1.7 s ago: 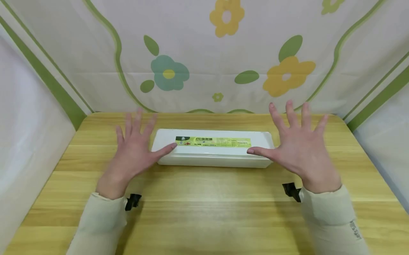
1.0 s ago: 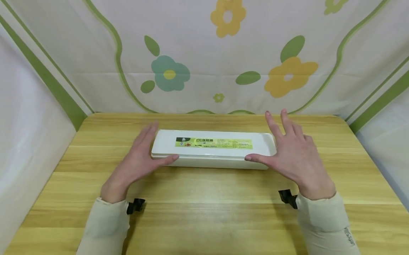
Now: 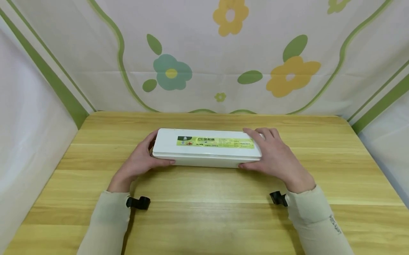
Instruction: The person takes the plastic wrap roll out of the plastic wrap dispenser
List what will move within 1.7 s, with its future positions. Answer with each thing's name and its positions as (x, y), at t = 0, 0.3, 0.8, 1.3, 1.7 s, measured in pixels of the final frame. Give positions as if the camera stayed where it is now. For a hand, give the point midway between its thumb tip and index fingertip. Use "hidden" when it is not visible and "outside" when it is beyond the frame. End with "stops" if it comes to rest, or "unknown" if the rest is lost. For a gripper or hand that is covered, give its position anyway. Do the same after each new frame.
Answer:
right hand: (243, 148) (243, 149) (243, 148) (244, 148) (226, 148)

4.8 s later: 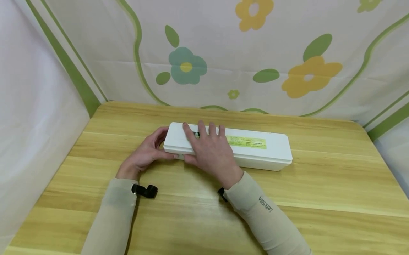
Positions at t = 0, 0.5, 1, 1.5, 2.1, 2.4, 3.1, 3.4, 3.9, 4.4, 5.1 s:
right hand: (184, 140) (184, 139) (183, 140) (183, 140) (183, 139) (182, 139) (182, 139) (186, 140) (230, 147) (246, 148) (248, 148)

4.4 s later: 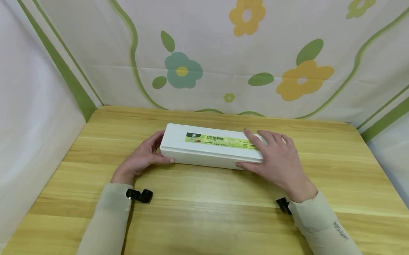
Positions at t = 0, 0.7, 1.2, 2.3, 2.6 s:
right hand: (242, 150) (244, 150) (245, 150) (252, 150) (251, 152)

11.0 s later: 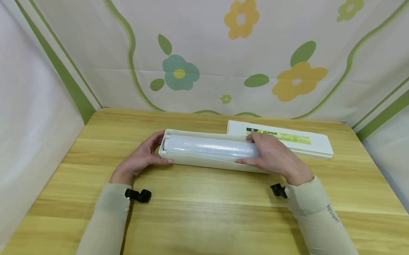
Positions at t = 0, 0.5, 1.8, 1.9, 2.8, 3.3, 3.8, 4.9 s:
plastic wrap roll: (220, 148) (221, 147) (223, 146) (222, 146) (223, 146) (226, 143) (233, 140) (249, 173)
right hand: (244, 154) (243, 152) (242, 149) (241, 148) (236, 149) (241, 147) (250, 145) (273, 178)

